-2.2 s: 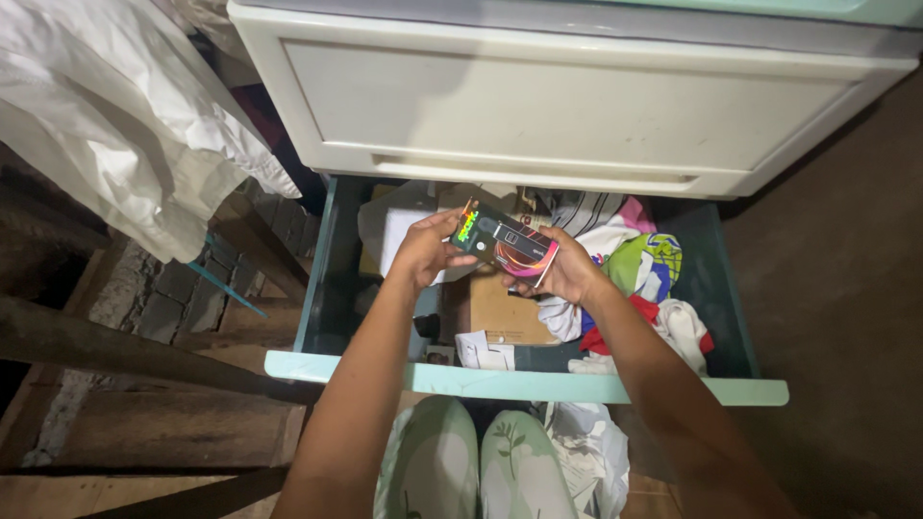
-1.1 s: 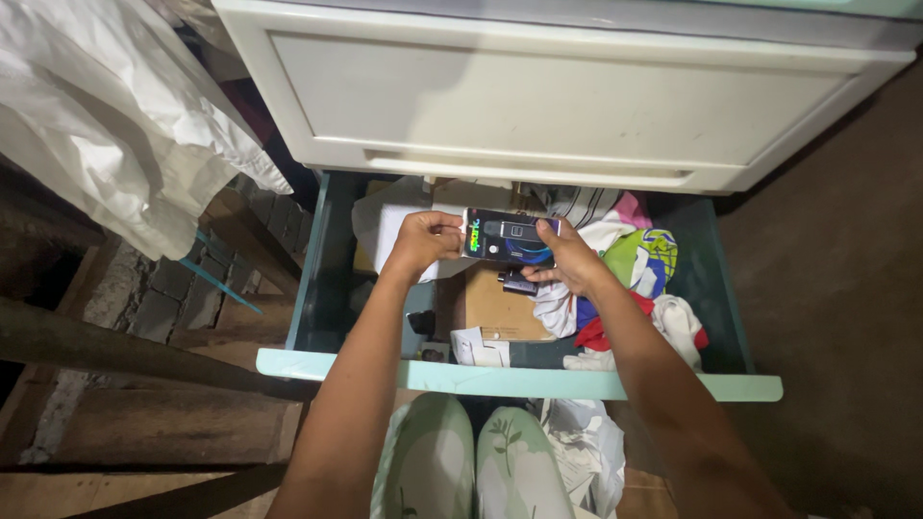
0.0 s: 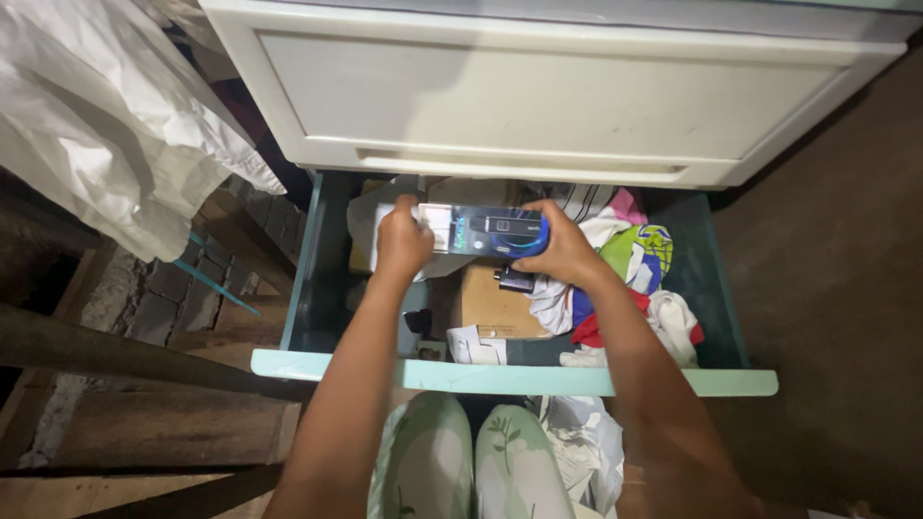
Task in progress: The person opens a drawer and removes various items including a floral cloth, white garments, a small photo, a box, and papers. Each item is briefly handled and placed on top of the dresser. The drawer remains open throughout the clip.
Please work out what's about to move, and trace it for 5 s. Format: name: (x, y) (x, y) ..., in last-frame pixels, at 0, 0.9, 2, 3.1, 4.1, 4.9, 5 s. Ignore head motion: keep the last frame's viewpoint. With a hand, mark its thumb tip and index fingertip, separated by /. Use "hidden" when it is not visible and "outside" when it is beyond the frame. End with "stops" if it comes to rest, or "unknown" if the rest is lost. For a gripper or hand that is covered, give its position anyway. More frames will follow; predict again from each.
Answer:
black Spark product box: (498, 232) (541, 227) (446, 233) (475, 246) (458, 233) (364, 133) (356, 68)
small black device: (516, 280) (516, 280) (509, 285) (520, 253) (509, 242) (489, 130) (502, 96)
left hand: (422, 223)/(417, 197) (435, 224)/(433, 203) (413, 224)/(409, 197) (437, 218)/(439, 215) (458, 244)/(443, 223) (332, 131)/(345, 106) (305, 75)/(324, 30)
right hand: (516, 269)/(523, 213) (563, 266)/(564, 209) (513, 303)/(504, 265) (500, 272)/(500, 257) (490, 253)/(494, 239) (485, 136)/(471, 97) (506, 99)/(488, 38)

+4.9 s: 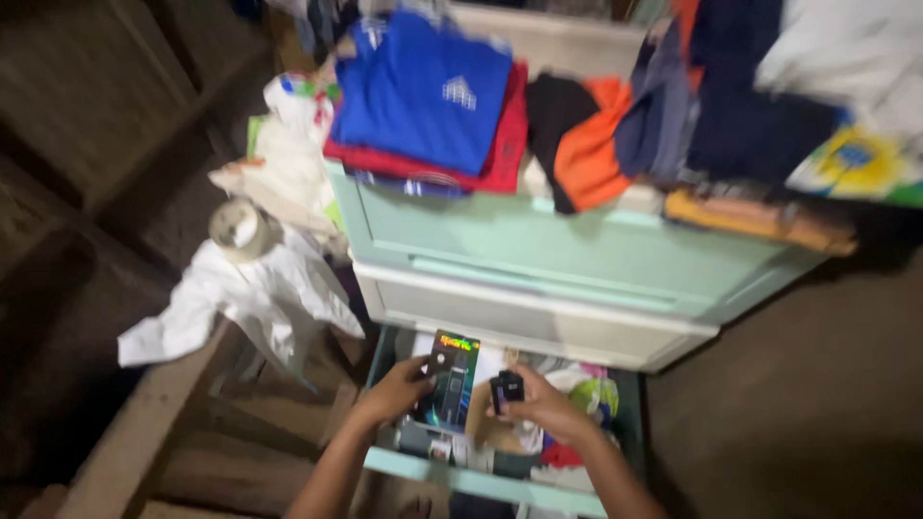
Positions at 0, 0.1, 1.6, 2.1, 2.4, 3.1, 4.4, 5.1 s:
left hand: (434, 384)/(439, 363) (434, 385)/(440, 351) (507, 182)/(511, 165) (442, 405)/(449, 397) (438, 441)/(442, 429) (435, 440)/(437, 431) (447, 441)/(428, 415) (426, 452)/(460, 427)
right hand: (502, 407)/(499, 374) (510, 408)/(508, 363) (566, 156)/(571, 164) (505, 388)/(504, 385) (476, 418)/(477, 417) (485, 360)/(480, 361) (496, 464)/(490, 455) (505, 479)/(492, 473)

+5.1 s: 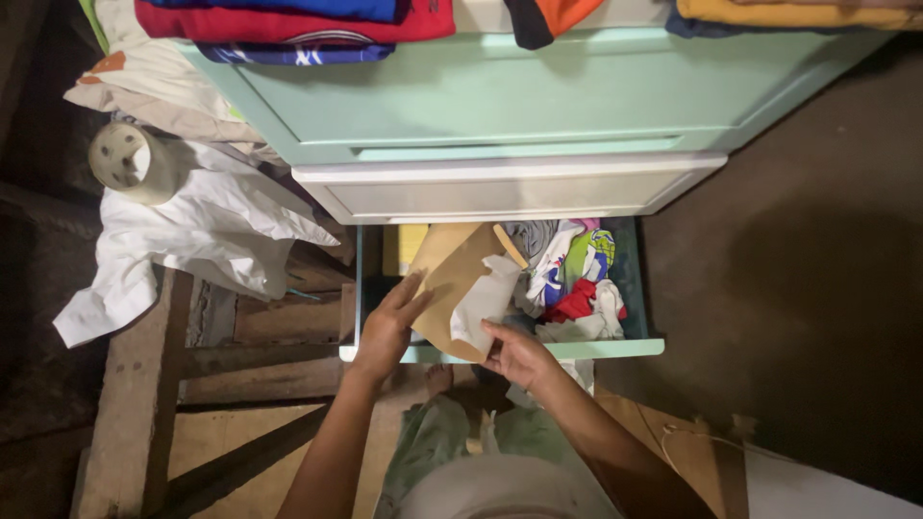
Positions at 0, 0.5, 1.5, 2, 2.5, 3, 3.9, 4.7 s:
brown envelope with white paper: (461, 288) (454, 281) (464, 296) (452, 290) (456, 291) (511, 286) (515, 299) (583, 317)
left hand: (403, 319)/(429, 291) (390, 300)/(411, 276) (364, 247)/(371, 237) (357, 249)/(350, 245) (379, 264)/(379, 249) (472, 296)/(465, 266) (503, 326)/(502, 298) (497, 325)/(495, 310)
right hand: (488, 321)/(477, 317) (503, 295)/(493, 280) (482, 340)/(472, 286) (485, 358)/(479, 353) (515, 330)/(517, 329) (573, 264)/(577, 240) (553, 281)/(573, 258) (648, 317)/(644, 297)

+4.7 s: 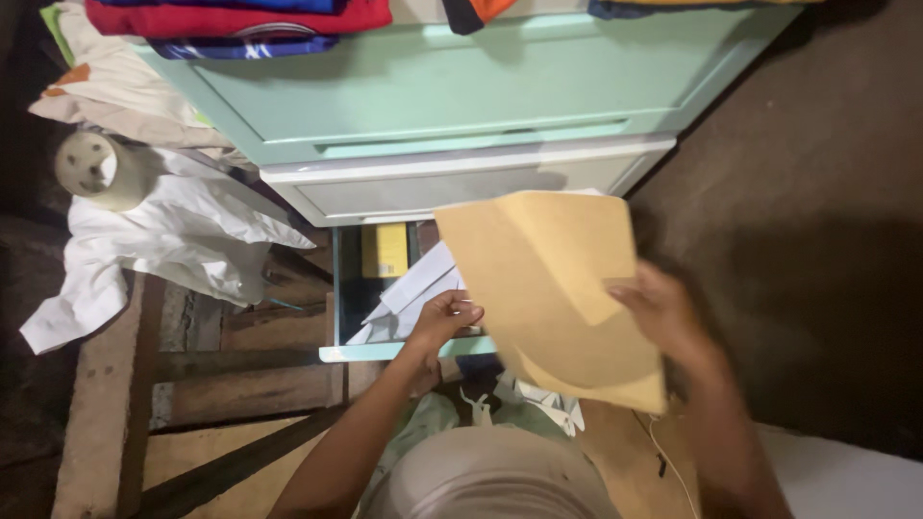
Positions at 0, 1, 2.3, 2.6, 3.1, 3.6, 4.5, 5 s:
brown envelope with white paper: (555, 296) (551, 291) (488, 320) (460, 315) (144, 135) outside hidden hidden
left hand: (476, 312)/(475, 299) (468, 315)/(462, 304) (424, 333)/(423, 320) (402, 330)/(398, 313) (107, 245)/outside outside (408, 318)/(406, 304) (417, 320)/(414, 309)
right hand: (614, 289)/(611, 272) (636, 272)/(649, 249) (596, 293)/(582, 289) (563, 264)/(549, 256) (460, 146)/(438, 112) outside (478, 292)/(482, 286) (476, 254)/(477, 255)

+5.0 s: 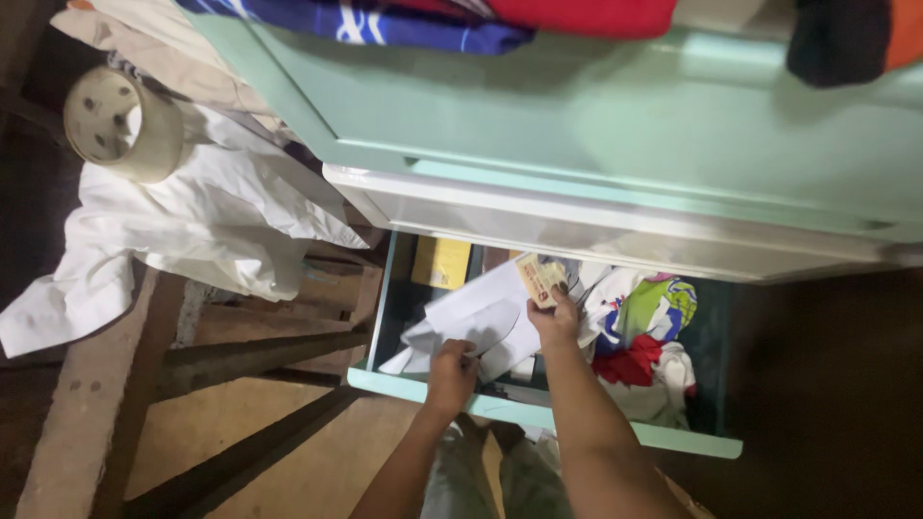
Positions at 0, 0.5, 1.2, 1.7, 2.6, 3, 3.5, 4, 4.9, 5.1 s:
small book with green tree cover: (541, 278) (557, 281) (518, 367) (501, 374) (429, 342) (410, 340) (405, 334) (387, 352) (474, 393) (487, 392)
small yellow book: (444, 264) (444, 264) (444, 264) (444, 264) (444, 264) (444, 264) (430, 242) (447, 277) (540, 402) (543, 411)
left hand: (473, 361)/(472, 346) (477, 362)/(473, 347) (500, 370)/(498, 346) (466, 358)/(489, 353) (422, 339)/(424, 334) (403, 341)/(409, 335) (400, 337)/(408, 328) (393, 357)/(387, 343) (499, 386)/(497, 343) (523, 400)/(510, 350)
right hand: (555, 282)/(555, 281) (567, 292)/(566, 283) (609, 322)/(595, 332) (528, 349)/(523, 341) (486, 301)/(489, 298) (440, 248)/(447, 240) (436, 243)/(443, 235) (465, 285)/(481, 273) (560, 400)/(583, 359) (554, 402)/(565, 364)

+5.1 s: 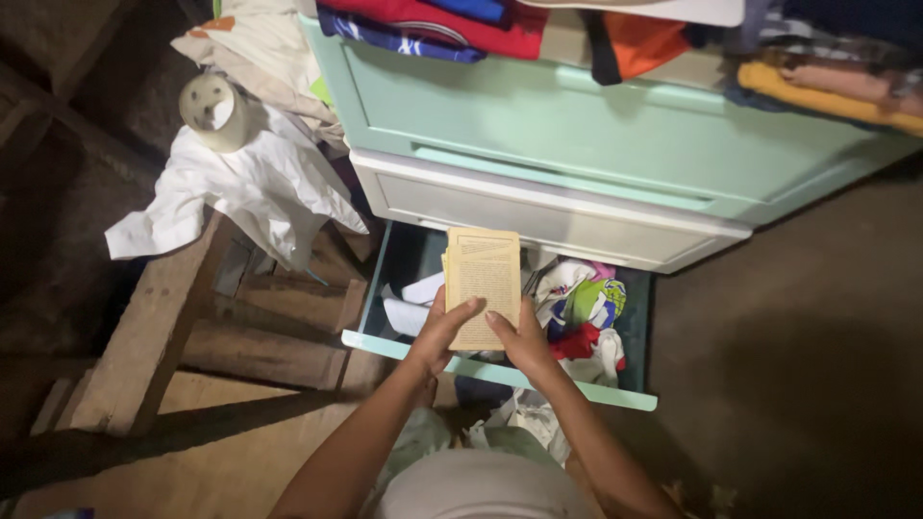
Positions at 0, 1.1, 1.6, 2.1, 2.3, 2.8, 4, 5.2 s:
small book with green tree cover: (448, 281) outside hidden hidden hidden hidden outside outside
small yellow book: (483, 288) outside hidden hidden hidden hidden outside outside
large tan textbook with brown spine: hidden hidden hidden (470, 257) (473, 260) (481, 266) (471, 284) (437, 185)
white garment: (414, 304) (414, 304) (414, 304) (414, 304) (483, 295) (491, 302) hidden (476, 400)
left hand: (473, 303)/(467, 281) outside (492, 167)/(494, 158) (450, 287)/(446, 275) (463, 277)/(465, 271) (478, 271)/(470, 275) (407, 244)/(414, 235) (265, 193)/(289, 150)
right hand: (495, 313)/(504, 294) outside unknown

